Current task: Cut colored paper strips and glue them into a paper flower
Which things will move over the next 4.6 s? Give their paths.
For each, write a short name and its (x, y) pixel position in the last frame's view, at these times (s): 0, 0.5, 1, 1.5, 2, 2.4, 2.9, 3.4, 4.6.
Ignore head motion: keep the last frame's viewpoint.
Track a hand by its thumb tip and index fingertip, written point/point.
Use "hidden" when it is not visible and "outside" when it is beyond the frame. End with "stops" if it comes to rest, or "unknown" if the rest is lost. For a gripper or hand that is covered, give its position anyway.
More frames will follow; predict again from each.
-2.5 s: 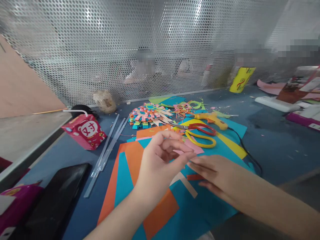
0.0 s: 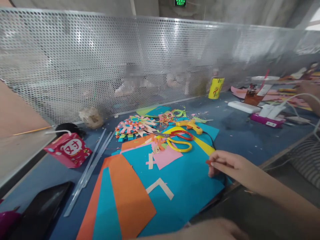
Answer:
yellow hot glue gun: (190, 125) (190, 125) (190, 125) (190, 125) (190, 125) (183, 123) (171, 119) (167, 128) (167, 129)
small orange paper strip: (209, 163) (183, 145) (157, 144) (155, 139) (138, 134) (138, 134) (136, 137) (136, 138) (134, 139)
small pale pink paper strip: hidden hidden (150, 146) (144, 142) (135, 144) hidden hidden hidden hidden
left hand: outside (164, 138)/(164, 126) (152, 147)/(153, 145) (146, 144)/(148, 143) (140, 141)/(140, 143) (140, 140)/(140, 138) (138, 139)/(139, 138) stops
right hand: (209, 161)/(212, 167) (184, 145)/(186, 149) (158, 147)/(155, 148) (165, 148)/(160, 141) (187, 125)/(197, 127) unknown

